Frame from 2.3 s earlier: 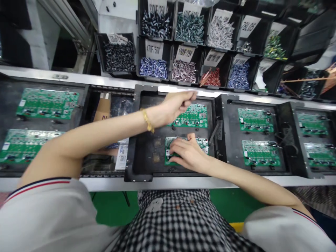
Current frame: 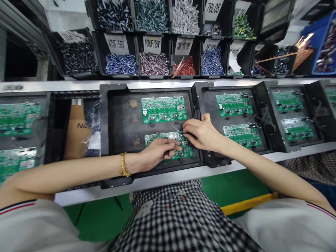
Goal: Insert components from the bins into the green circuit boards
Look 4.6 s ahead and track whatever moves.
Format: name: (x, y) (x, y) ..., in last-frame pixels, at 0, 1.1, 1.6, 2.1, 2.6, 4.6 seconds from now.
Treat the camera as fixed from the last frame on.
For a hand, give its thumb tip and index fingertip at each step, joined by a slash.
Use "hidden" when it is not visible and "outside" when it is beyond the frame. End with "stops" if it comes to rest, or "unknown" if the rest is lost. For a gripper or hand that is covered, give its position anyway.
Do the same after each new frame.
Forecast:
handful of dark green capacitors: (172, 148) (169, 126) (166, 109) (164, 109) hidden hidden
left hand: (176, 144)/(180, 145) (175, 111)/(173, 125) (172, 101)/(175, 107) (168, 100)/(173, 106) (138, 40)/(149, 38) (187, 53)/(191, 48)
right hand: (187, 133)/(187, 135) (175, 119)/(174, 121) (178, 95)/(176, 98) (175, 97)/(175, 99) (182, 96)/(179, 99) unknown

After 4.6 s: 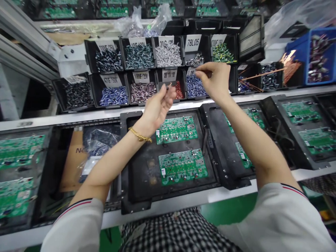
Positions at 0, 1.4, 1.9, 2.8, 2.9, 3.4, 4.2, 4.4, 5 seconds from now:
left hand: (165, 88)/(169, 82) (187, 122)/(193, 121) (188, 122)/(194, 126) (196, 153)/(199, 151) (197, 151)/(199, 151) (198, 146)/(202, 155) (191, 160)/(197, 159) (187, 160)/(194, 157) (196, 142)/(196, 147)

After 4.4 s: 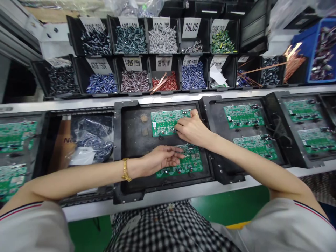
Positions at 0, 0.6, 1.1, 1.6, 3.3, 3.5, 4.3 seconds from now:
left hand: (175, 155)/(183, 152) (185, 136)/(184, 142) (175, 136)/(182, 137) (182, 132)/(185, 137) unknown
right hand: (179, 129)/(178, 131) (187, 141)/(185, 141) (196, 141)/(195, 143) (194, 142)/(194, 144) (188, 106)/(187, 111) (188, 106)/(187, 111) (190, 112)/(189, 113)

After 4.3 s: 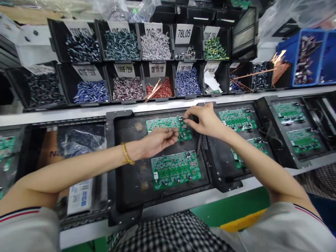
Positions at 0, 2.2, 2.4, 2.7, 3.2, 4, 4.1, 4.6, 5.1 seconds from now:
handful of black capacitors: (171, 137) hidden hidden (180, 149) (178, 152) (185, 154) (186, 152) hidden hidden
right hand: (187, 120)/(186, 121) (197, 154)/(194, 157) (196, 155)/(195, 156) (194, 149)/(190, 149) (202, 155)/(199, 156) (196, 155)/(195, 155) (194, 149)/(191, 148) (190, 117)/(191, 120) (190, 118)/(192, 121)

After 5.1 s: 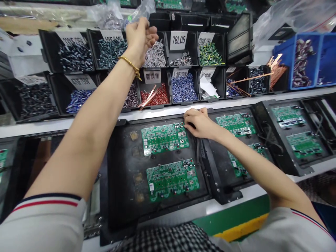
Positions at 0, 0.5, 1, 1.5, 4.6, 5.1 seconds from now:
black tray with two green circuit boards: (158, 165) (158, 165) (158, 165) (158, 165) (184, 152) (219, 151)
black tray with two green circuit boards: (4, 172) (4, 172) (4, 172) (4, 172) hidden (121, 177)
left hand: (147, 25)/(150, 29) (176, 81)/(179, 82) (184, 135)/(184, 132) (176, 141)/(176, 144) unknown
right hand: (187, 125)/(188, 128) (186, 126)/(187, 128) (183, 130)/(181, 131) (186, 128)/(185, 129) (127, 251)/(138, 222) (172, 219)/(173, 218)

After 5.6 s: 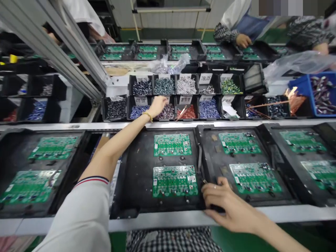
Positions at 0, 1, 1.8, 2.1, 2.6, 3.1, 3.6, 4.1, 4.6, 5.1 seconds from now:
handful of small dark capacitors: hidden (173, 153) (170, 152) (170, 152) (171, 151) (171, 148) (172, 153) (172, 155) (184, 151) (200, 190)
right hand: (207, 204)/(209, 208) (177, 147)/(178, 149) (181, 134)/(184, 136) (182, 134)/(184, 136) (182, 134)/(184, 135) (181, 135)/(183, 135) (184, 136)/(183, 138) (186, 135)/(185, 135) (191, 138)/(191, 141) (210, 165)/(209, 167)

